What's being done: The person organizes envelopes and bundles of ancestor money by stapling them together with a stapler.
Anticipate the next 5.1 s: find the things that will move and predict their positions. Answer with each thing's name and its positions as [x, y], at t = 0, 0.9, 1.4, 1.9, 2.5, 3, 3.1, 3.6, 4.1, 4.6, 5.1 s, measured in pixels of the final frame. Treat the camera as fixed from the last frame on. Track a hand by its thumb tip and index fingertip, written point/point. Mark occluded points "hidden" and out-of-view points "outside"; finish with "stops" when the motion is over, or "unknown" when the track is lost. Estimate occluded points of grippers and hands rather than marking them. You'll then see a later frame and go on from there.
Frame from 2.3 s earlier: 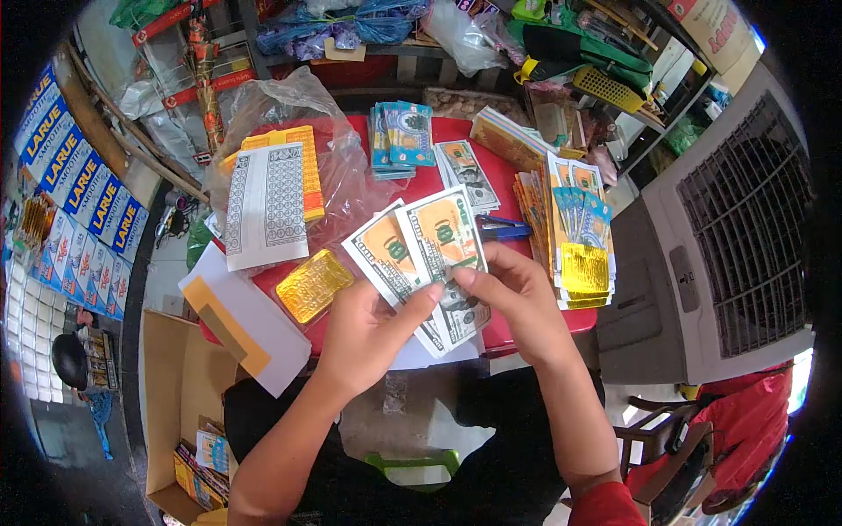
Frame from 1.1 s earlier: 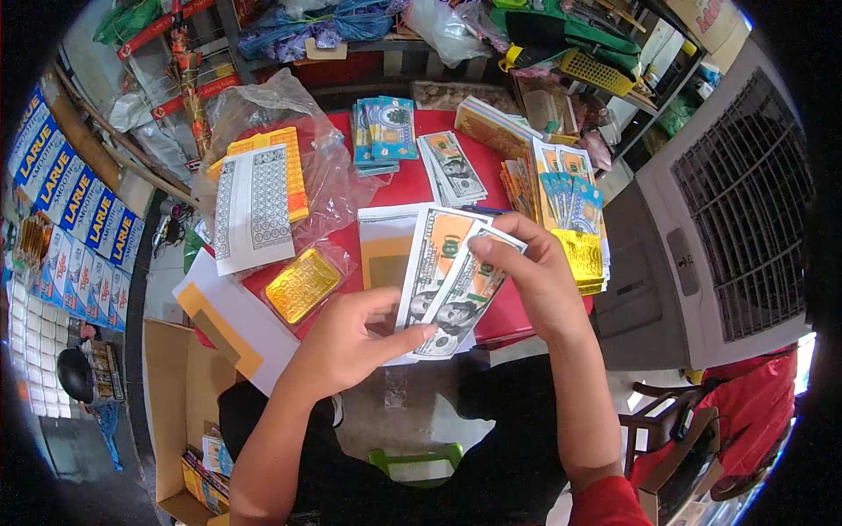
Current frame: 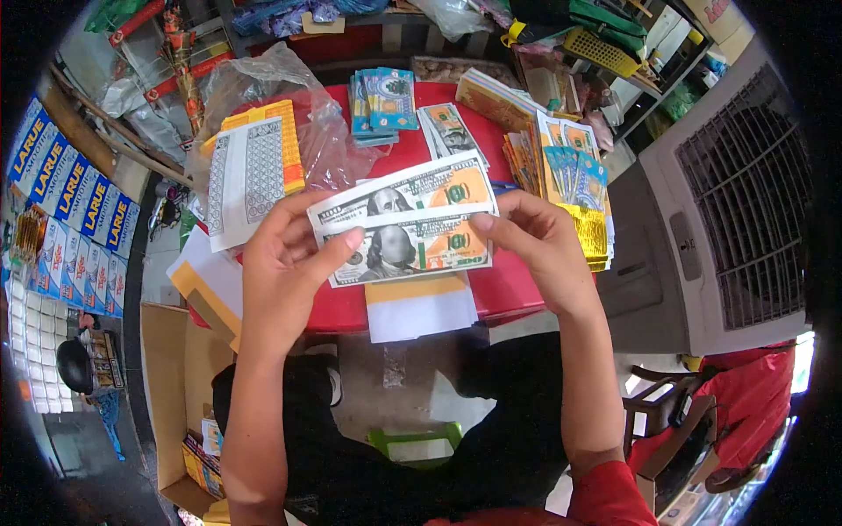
pair of imitation hundred-dollar bills: [405, 224] [399, 296] [409, 285] [402, 259] [407, 265] [412, 265] [412, 264] [419, 264] [412, 261] [410, 275] [404, 268]
left hand: [355, 235]/[332, 200] [381, 259]/[368, 207] [374, 260]/[374, 235] [393, 283]/[395, 253] [396, 289]/[401, 261] [395, 294]/[408, 262] [394, 295]/[407, 263] [398, 293]/[414, 259] [398, 294]/[404, 269] [306, 250]/[329, 225] [320, 259]/[341, 240]
right hand: [482, 222]/[477, 224] [440, 354]/[449, 361] [436, 329]/[455, 353] [418, 310]/[420, 320] [451, 333]/[430, 339] [471, 264]/[474, 245] [462, 256]/[469, 231] [445, 284]/[445, 248] [426, 344]/[416, 273] [483, 276]/[489, 238] [423, 346]/[404, 290]

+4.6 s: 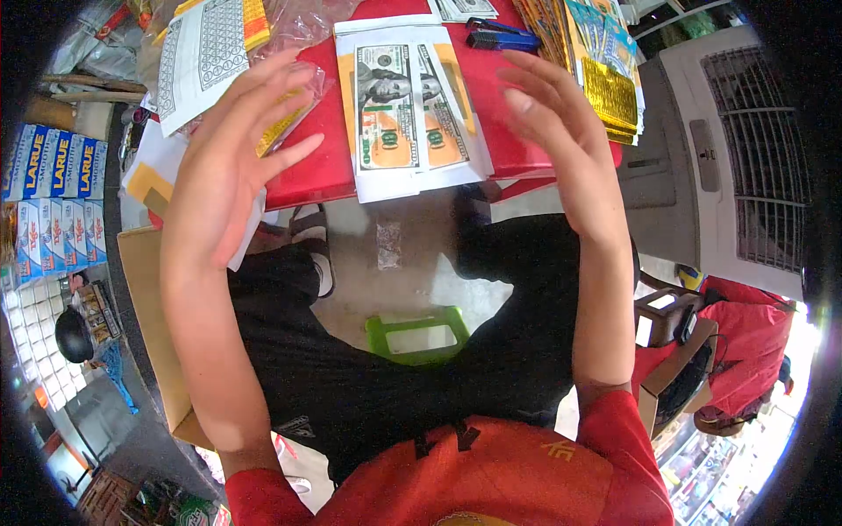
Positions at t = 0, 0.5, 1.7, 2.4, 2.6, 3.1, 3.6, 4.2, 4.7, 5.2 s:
pair of imitation hundred-dollar bills: [409, 107] [399, 101] [410, 92] [411, 94] [411, 93] [417, 100] [418, 101] [413, 82] [414, 91] [407, 76]
stack of white and gold envelopes: [410, 107] [410, 107] [410, 107] [410, 107] [410, 107] [410, 107] [410, 107] [409, 85] [408, 95] [414, 88]
left hand: [260, 76]/[297, 54] [282, 88]/[314, 77] [378, 127]/[378, 110] [383, 129]/[379, 105] [385, 130]/[376, 104] [386, 130]/[372, 103] [387, 134]/[372, 105] [372, 128]/[369, 99] [385, 112]/[396, 101] [383, 104]/[384, 74]
right hand: [513, 103]/[512, 68] [428, 204]/[401, 124] [424, 203]/[411, 116] [431, 195]/[419, 116] [430, 197]/[419, 115] [485, 115]/[476, 70] [491, 111]/[480, 71] [448, 190]/[419, 130] [450, 178]/[430, 142] [521, 43]/outside

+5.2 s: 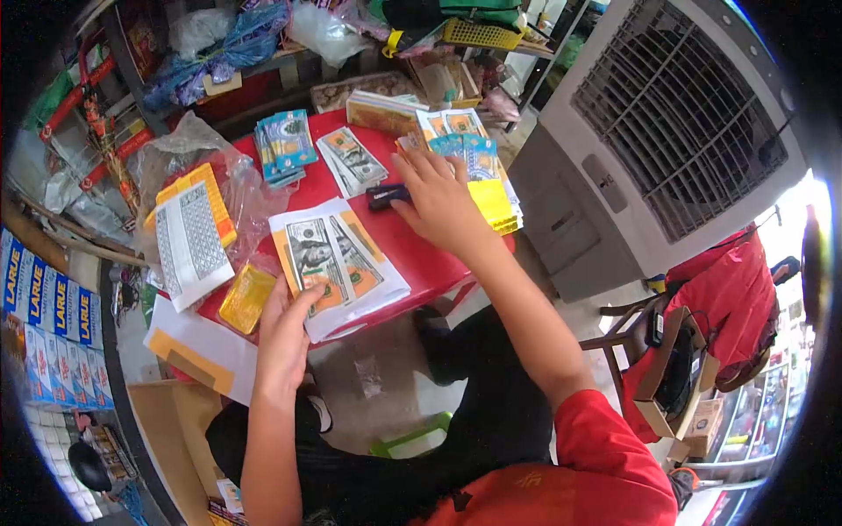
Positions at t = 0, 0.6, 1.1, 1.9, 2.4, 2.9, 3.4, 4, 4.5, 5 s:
pair of imitation hundred-dollar bills: [330, 260] [248, 233] [237, 230] [239, 238] [248, 239] [241, 231] [244, 235] [236, 235] [248, 235] [244, 235]
stack of white and gold envelopes: [337, 266] [239, 241] [222, 243] [229, 256] [238, 256] [231, 252] [233, 258] [229, 256] [240, 256] [235, 259]
blue stapler: [391, 197] [371, 230] [340, 296] [332, 289] [337, 282] [337, 278] [341, 271] [337, 278] [330, 295] [331, 292]
left hand: [319, 287]/[316, 263] [246, 264]/[230, 243] [242, 262]/[218, 245] [243, 263]/[228, 248] [250, 262]/[238, 249] [248, 265]/[232, 253] [246, 262]/[231, 251] [238, 263]/[228, 252] [253, 261]/[245, 252] [249, 263]/[236, 250]
right hand: [397, 205]/[399, 160] [369, 235]/[374, 220] [328, 285]/[334, 302] [324, 282]/[320, 289] [328, 272]/[323, 282] [326, 264]/[325, 281] [332, 254]/[336, 282] [326, 263]/[325, 281] [316, 290]/[322, 298] [316, 286]/[321, 293]

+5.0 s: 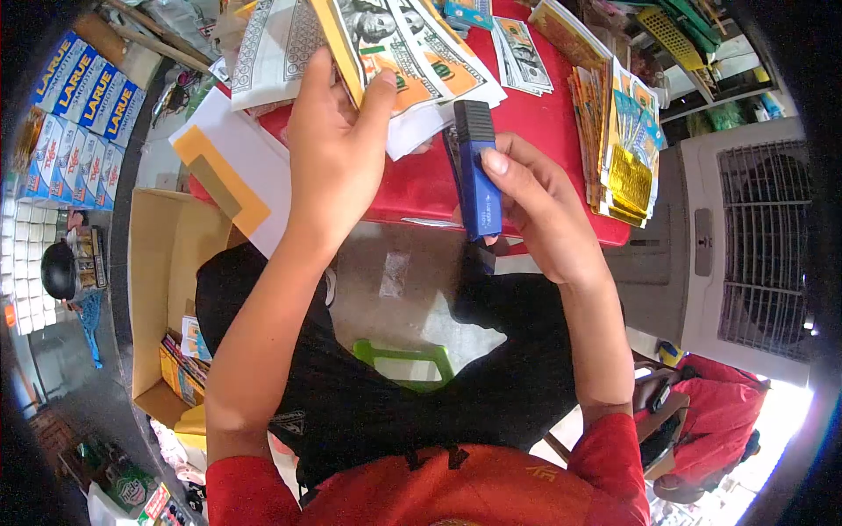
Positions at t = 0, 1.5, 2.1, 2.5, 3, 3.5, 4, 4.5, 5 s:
pair of imitation hundred-dollar bills: [401, 39] [424, 39] [403, 25] [418, 27] [414, 34] [405, 34] [418, 39] [427, 43] [415, 39]
stack of white and gold envelopes: [399, 47] [416, 38] [399, 31] [411, 36] [409, 43] [400, 44] [416, 49] [423, 53] [411, 49]
blue stapler: [476, 170] [488, 171] [468, 164] [465, 166] [474, 158] [469, 169] [478, 156] [487, 147] [491, 142]
left hand: [391, 75]/[373, 53] [412, 75]/[382, 43] [387, 67]/[365, 38] [396, 75]/[367, 37] [397, 74]/[372, 42] [388, 76]/[367, 50] [404, 80]/[378, 48] [407, 88]/[389, 51] [404, 74]/[382, 49]
right hand: [488, 151]/[469, 165] [496, 153]/[482, 171] [485, 147]/[462, 167] [478, 149]/[460, 158] [495, 137]/[463, 155] [482, 149]/[461, 161] [497, 133]/[464, 148] [504, 129]/[475, 152] [516, 126]/[477, 151]

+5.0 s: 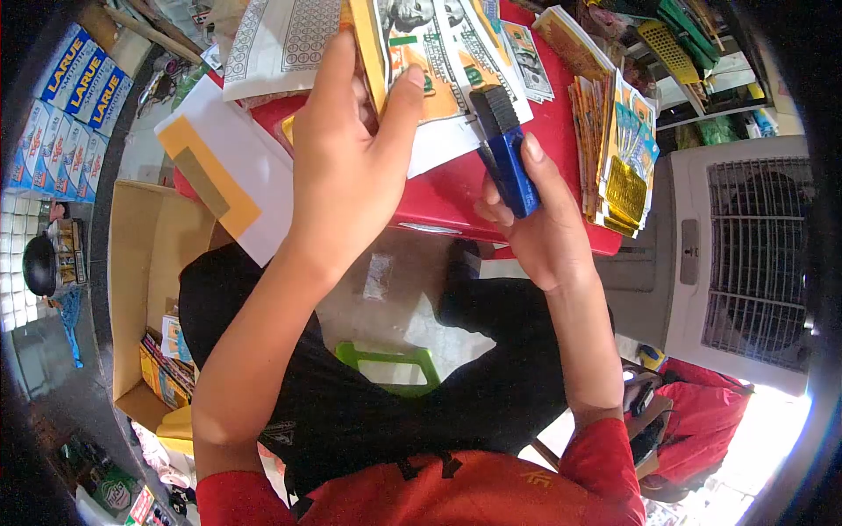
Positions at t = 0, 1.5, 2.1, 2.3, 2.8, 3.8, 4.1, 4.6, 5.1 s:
pair of imitation hundred-dollar bills: [439, 37] [407, 51] [325, 45] [361, 52] [482, 261] [483, 97] stops
stack of white and gold envelopes: [434, 47] [427, 70] [334, 44] [368, 55] [493, 248] [490, 119] stops
blue stapler: [505, 151] [473, 177] [518, 145] [534, 144] hidden hidden hidden [548, 128] [548, 128]
gold foil sheets in clear plastic packet: [288, 129] [288, 129] [288, 129] [288, 129] [288, 129] [288, 129] [348, 120] [350, 121] [443, 149]
left hand: [425, 73]/[401, 43] [470, 120]/[445, 81] [351, 34]/[328, 23] [389, 47]/[370, 34] [488, 301]/[500, 254] [374, 94]/[367, 68] [367, 124]/[357, 88] [371, 143]/[352, 69] [452, 178]/[470, 93]
right hand: [534, 138]/[488, 159] [492, 173]/[483, 151] [523, 159]/[549, 141] [537, 153]/[558, 144] [634, 127]/[556, 136] [554, 143]/[516, 143] [565, 146]/[557, 204] [565, 144]/[563, 147] [548, 156]/[534, 138]

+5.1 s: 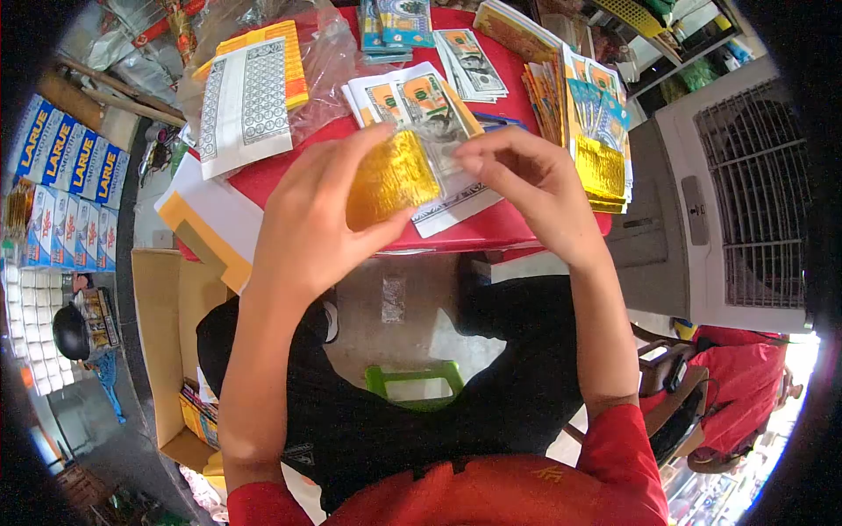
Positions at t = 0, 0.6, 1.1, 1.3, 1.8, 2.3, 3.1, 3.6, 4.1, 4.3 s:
gold foil sheets in clear plastic packet: [388, 180] [445, 183] [458, 179] [457, 181] [417, 157] [406, 169] [408, 160] [401, 177] [407, 185] [411, 186]
left hand: [393, 207]/[381, 129] [413, 216]/[423, 147] [417, 219]/[426, 144] [418, 218]/[427, 144] [409, 225]/[414, 151] [387, 204]/[387, 140] [388, 198]/[396, 134] [388, 211]/[383, 140] [396, 211]/[396, 144] [403, 213]/[399, 145]
right hand: [478, 162]/[464, 147] [484, 173]/[464, 159] [494, 175]/[474, 160] [485, 180]/[474, 164] [468, 189]/[444, 174] [455, 206]/[422, 188] [418, 195]/[401, 195] [444, 198]/[424, 195] [448, 189]/[440, 186] [439, 201]/[446, 198]

